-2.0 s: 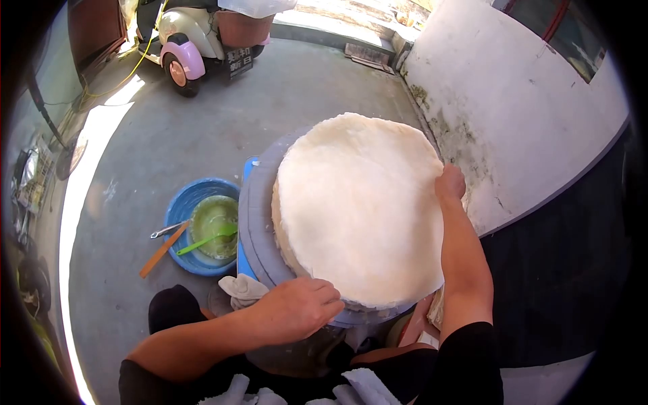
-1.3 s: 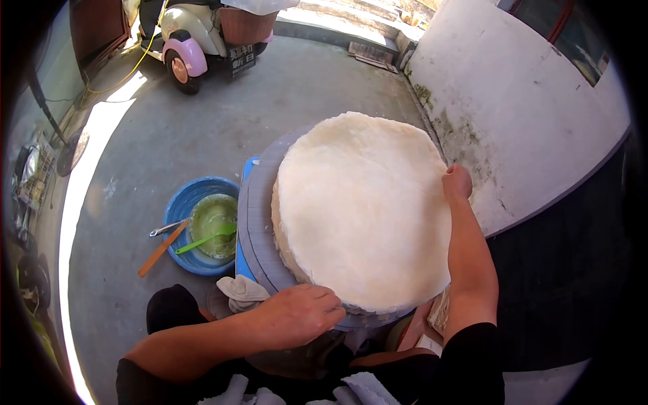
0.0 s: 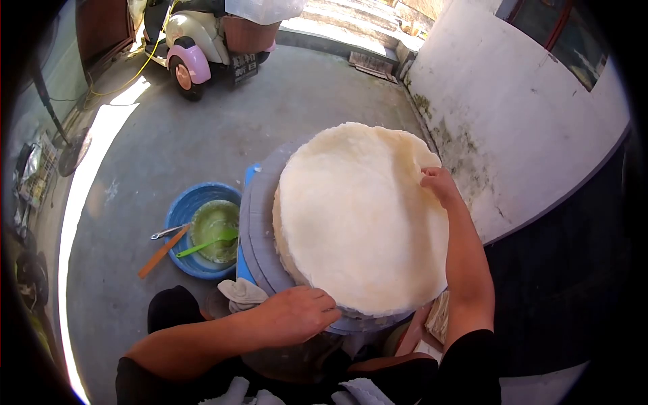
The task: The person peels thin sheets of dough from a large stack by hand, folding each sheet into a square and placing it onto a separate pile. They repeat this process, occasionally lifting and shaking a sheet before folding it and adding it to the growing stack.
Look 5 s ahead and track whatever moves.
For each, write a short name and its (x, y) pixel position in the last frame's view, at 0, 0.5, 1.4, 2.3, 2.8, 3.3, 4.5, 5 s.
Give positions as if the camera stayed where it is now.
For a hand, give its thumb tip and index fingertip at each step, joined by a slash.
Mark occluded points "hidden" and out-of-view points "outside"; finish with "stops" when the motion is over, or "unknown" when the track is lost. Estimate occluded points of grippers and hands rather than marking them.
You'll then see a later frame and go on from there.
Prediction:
thin pale dough sheet: (359, 220) (358, 219) (372, 231) (368, 230) (359, 231) (397, 257) (380, 340) (361, 364)
left hand: (326, 325)/(327, 319) (322, 326)/(323, 320) (394, 163)/(386, 164) (382, 175)/(382, 177) (379, 312)/(381, 300) (397, 295)/(400, 282) (302, 239)/(335, 231) (365, 283)/(381, 293)
right hand: (422, 182)/(426, 186) (409, 178)/(409, 175) (405, 168)/(399, 165) (387, 157)/(388, 132) (366, 147)/(371, 141) (437, 312)/(427, 276) outside outside

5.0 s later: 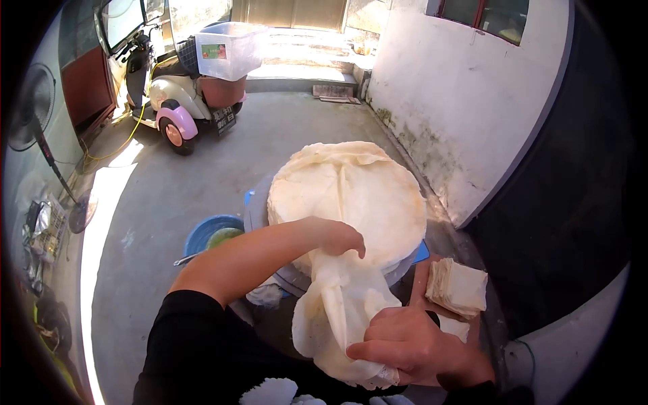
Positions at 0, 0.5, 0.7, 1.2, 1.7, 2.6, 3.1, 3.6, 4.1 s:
thin pale dough sheet: (342, 289) (344, 289) (350, 307) (383, 249) (392, 153) (347, 218) (346, 217) (344, 207) (354, 163)
left hand: (343, 248)/(360, 255) (286, 229)/(294, 231) (273, 211)/(275, 208) (258, 150)/(261, 148) (286, 122)/(294, 114) (280, 256)/(287, 247) (274, 245)/(278, 242) (276, 216)/(272, 207) (258, 119)/(256, 113)
right hand: (357, 372)/(350, 350) (399, 370)/(397, 346) (422, 378)/(424, 347) (536, 131)/(524, 129) (479, 162)/(472, 153) (431, 250)/(423, 245) (439, 243)/(430, 241) (404, 219)/(411, 228) (463, 139)/(458, 141)

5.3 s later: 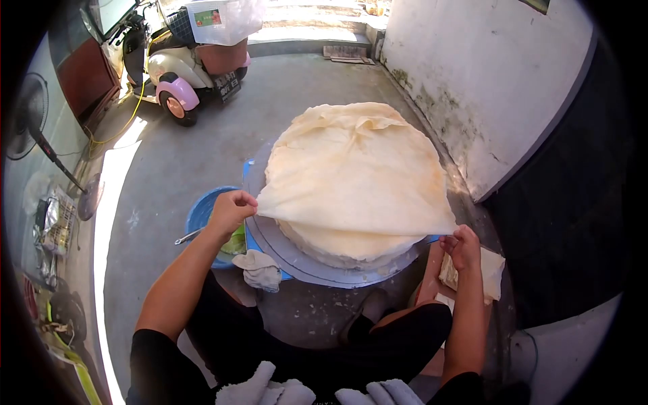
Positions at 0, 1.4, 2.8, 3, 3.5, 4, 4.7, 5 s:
thin pale dough sheet: (356, 184) (340, 198) (372, 191) (375, 190) (374, 205) (359, 204) (356, 208) (367, 212)
left hand: (254, 210)/(255, 205) (373, 253)/(369, 228) (378, 220)/(373, 215) (366, 211)/(365, 197) (364, 230)/(360, 195) (326, 245)/(332, 208) (318, 250)/(329, 225) (318, 249)/(330, 230)
right hand: (456, 231)/(457, 231) (376, 189)/(385, 173) (332, 261)/(337, 245) (370, 218)/(373, 213) (397, 220)/(401, 217) (384, 218)/(396, 217) (377, 203)/(380, 207) (390, 188)/(385, 185)

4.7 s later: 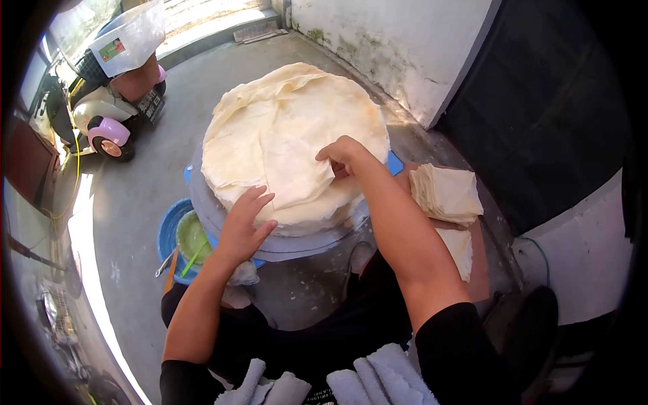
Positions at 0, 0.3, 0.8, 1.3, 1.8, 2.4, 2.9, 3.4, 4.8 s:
thin pale dough sheet: (296, 170) (306, 170) (470, 243) (474, 238) (447, 249) (444, 252) (443, 251) (440, 249) hidden
thin pale dough sheet: (294, 122) (294, 122) (294, 122) (294, 122) (294, 122) (294, 122) (294, 122) (294, 122) (259, 139)
left hand: (273, 225)/(272, 196) (272, 225)/(275, 201) (278, 232)/(284, 212) (276, 226)/(283, 207) (277, 226)/(283, 207) (276, 230)/(283, 211) (277, 230)/(283, 210) (267, 217)/(269, 198) (195, 162)/(197, 157)
right hand: (317, 159)/(321, 162) (323, 138)/(318, 138) (490, 245)/(486, 233) (479, 255)/(484, 246) (440, 266)/(446, 261) (461, 270)/(458, 272) (460, 261)/(474, 253) (445, 202)/(450, 191) (208, 155)/(215, 156)

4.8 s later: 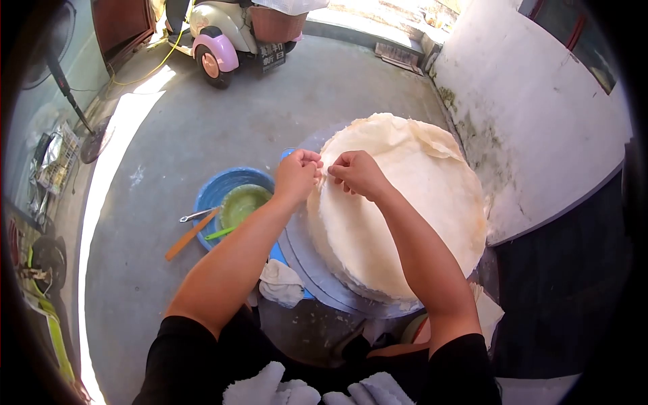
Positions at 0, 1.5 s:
left hand: (315, 165)/(319, 160) (339, 186)/(333, 182)
right hand: (334, 168)/(339, 174) (356, 178)/(357, 179)

